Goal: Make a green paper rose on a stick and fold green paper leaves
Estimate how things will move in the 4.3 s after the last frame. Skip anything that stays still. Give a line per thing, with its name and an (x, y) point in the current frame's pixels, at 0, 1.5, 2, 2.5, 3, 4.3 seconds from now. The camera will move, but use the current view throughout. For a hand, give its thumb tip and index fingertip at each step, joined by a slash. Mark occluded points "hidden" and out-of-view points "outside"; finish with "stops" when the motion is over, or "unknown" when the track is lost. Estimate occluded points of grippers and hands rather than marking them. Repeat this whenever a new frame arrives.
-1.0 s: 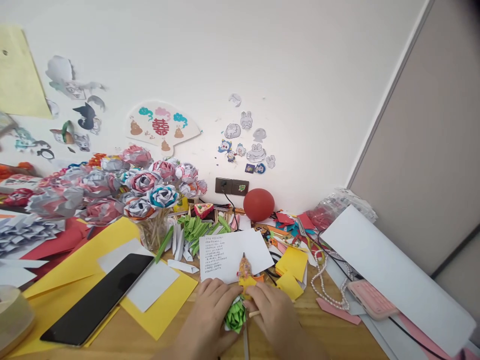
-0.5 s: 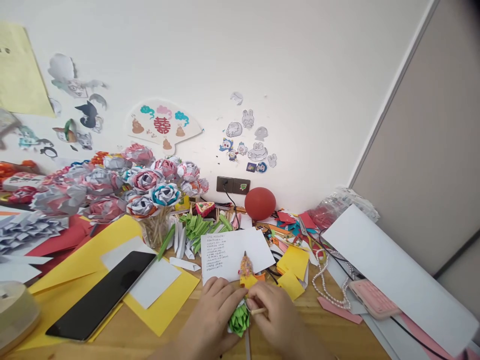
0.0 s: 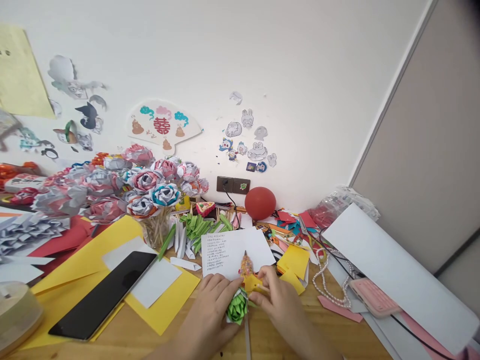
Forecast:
thin wooden stick: (259, 287) hidden (252, 293) hidden hidden (257, 301)
left hand: (235, 308)/(246, 282) (236, 308)/(248, 286) (236, 309)/(250, 286) (236, 310)/(248, 285) (235, 307)/(248, 283) (235, 320)/(237, 299)
right hand: (253, 290)/(257, 282) (249, 297)/(251, 309) (250, 294)/(248, 293) (252, 297)/(249, 302) (255, 297)/(243, 289) (254, 306)/(241, 299)

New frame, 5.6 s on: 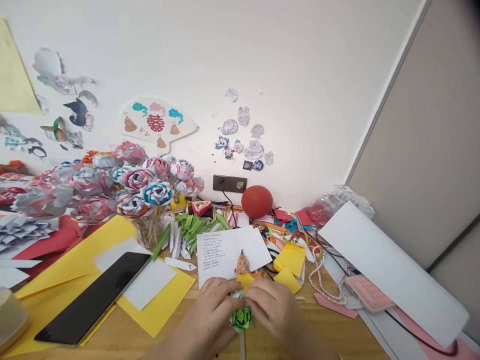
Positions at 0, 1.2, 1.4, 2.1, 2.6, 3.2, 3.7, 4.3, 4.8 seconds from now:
green paper rose: (241, 315) (242, 315) (242, 315) (241, 309) (229, 293) (239, 297) (247, 311) (243, 339) (246, 345)
thin wooden stick: hidden hidden hidden hidden (251, 286) (263, 280) (264, 281) (255, 296) (255, 300)
left hand: (229, 313)/(245, 308) (228, 313)/(247, 306) (228, 311)/(247, 305) (230, 311)/(246, 304) (228, 306)/(235, 270) (230, 316)/(236, 278) (236, 317)/(242, 302) (248, 314)/(240, 306) (250, 317)/(239, 313)
right hand: (250, 298)/(242, 300) (249, 295)/(246, 295) (251, 296)/(248, 302) (256, 294)/(243, 285) (250, 287)/(243, 285) (251, 284)/(250, 280) (251, 290)/(250, 281) (244, 313)/(243, 304) (244, 318)/(245, 310)

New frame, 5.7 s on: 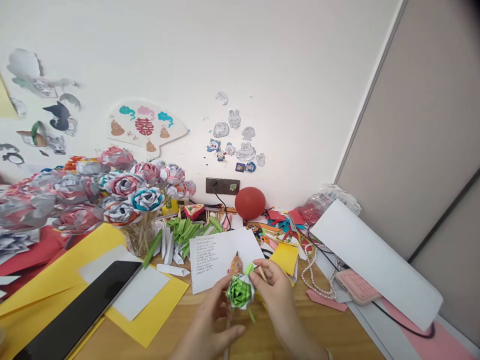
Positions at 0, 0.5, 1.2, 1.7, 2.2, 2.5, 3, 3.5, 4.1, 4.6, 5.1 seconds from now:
green paper rose: (239, 292) (230, 299) (231, 303) (232, 306) (232, 309) (233, 310) (226, 300) (224, 297) (222, 299) (224, 303) (208, 277)
thin wooden stick: (262, 273) (252, 279) (256, 281) (259, 281) (260, 284) (256, 289) (249, 298) (247, 308) (246, 278) (247, 272) (253, 277)
yellow hot glue gun: (238, 272) (238, 272) (238, 272) (238, 272) (238, 272) (238, 272) (238, 272) (238, 272) (238, 272) (238, 272) (238, 283)
left hand: (240, 324)/(233, 278) (233, 314)/(231, 278) (233, 320)/(235, 284) (233, 319)/(237, 286) (233, 322)/(238, 287) (231, 323)/(239, 287) (228, 311)/(232, 278) (224, 307)/(230, 275) (226, 313)/(227, 279) (228, 314)/(231, 281) (221, 280)/(214, 259)
right hand: (249, 274)/(254, 269) (240, 280)/(247, 286) (242, 288)/(252, 293) (242, 289)/(244, 294) (242, 291)/(243, 295) (244, 291)/(242, 300) (242, 297)/(228, 289) (241, 312)/(228, 284) (252, 277)/(242, 278) (253, 282)/(241, 277) (249, 296)/(236, 274)

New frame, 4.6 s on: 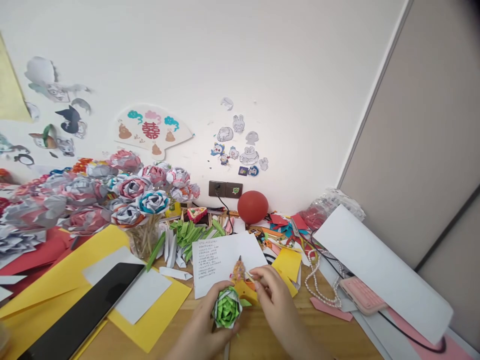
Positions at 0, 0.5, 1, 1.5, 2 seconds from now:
green paper rose: (227, 308) (211, 281) (212, 280) (222, 294) (240, 323)
yellow hot glue gun: (242, 286) (241, 289) (258, 260) (268, 253) (259, 256)
left hand: (230, 320)/(233, 286) (224, 285)/(217, 263) (218, 286)/(213, 264) (226, 304)/(226, 275) (241, 334)/(252, 296)
right hand: (255, 287)/(244, 281) (252, 302)/(238, 279) (260, 271)/(259, 252) (270, 260)/(275, 243) (260, 269)/(259, 250)

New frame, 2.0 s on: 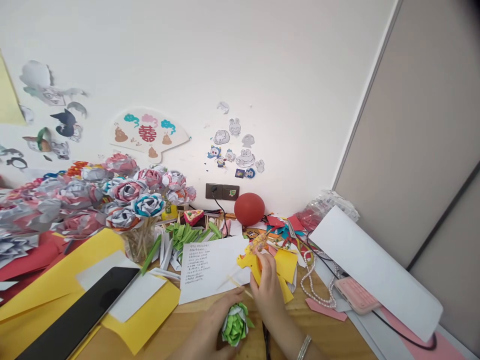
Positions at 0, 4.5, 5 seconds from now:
white paper with handwriting: (215, 268) (223, 263) (223, 263)

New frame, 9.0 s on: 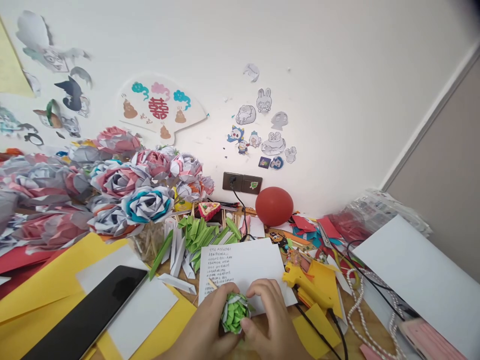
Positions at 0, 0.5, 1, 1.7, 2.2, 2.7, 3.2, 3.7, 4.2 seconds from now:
green paper rose: (235, 313) (234, 312) (233, 312) (232, 314) (223, 298) (226, 303) (226, 297) (231, 309) (234, 311)
thin wooden stick: (227, 305) (227, 305) (227, 305) (227, 305) (240, 310) (246, 282) (251, 276) (242, 295) (251, 294)
left hand: (230, 328)/(241, 299) (230, 329)/(239, 299) (234, 324)/(240, 296) (232, 326)/(240, 299) (226, 302)/(225, 280) (226, 311)/(231, 284) (227, 310)/(233, 279) (230, 319)/(237, 286) (229, 323)/(238, 289)
right hand: (245, 315)/(246, 301) (248, 317)/(247, 305) (250, 311)/(245, 303) (249, 314)/(244, 305) (252, 311)/(249, 315) (266, 305)/(250, 292) (264, 292)/(254, 286) (258, 296)/(250, 296) (261, 299)/(252, 302)

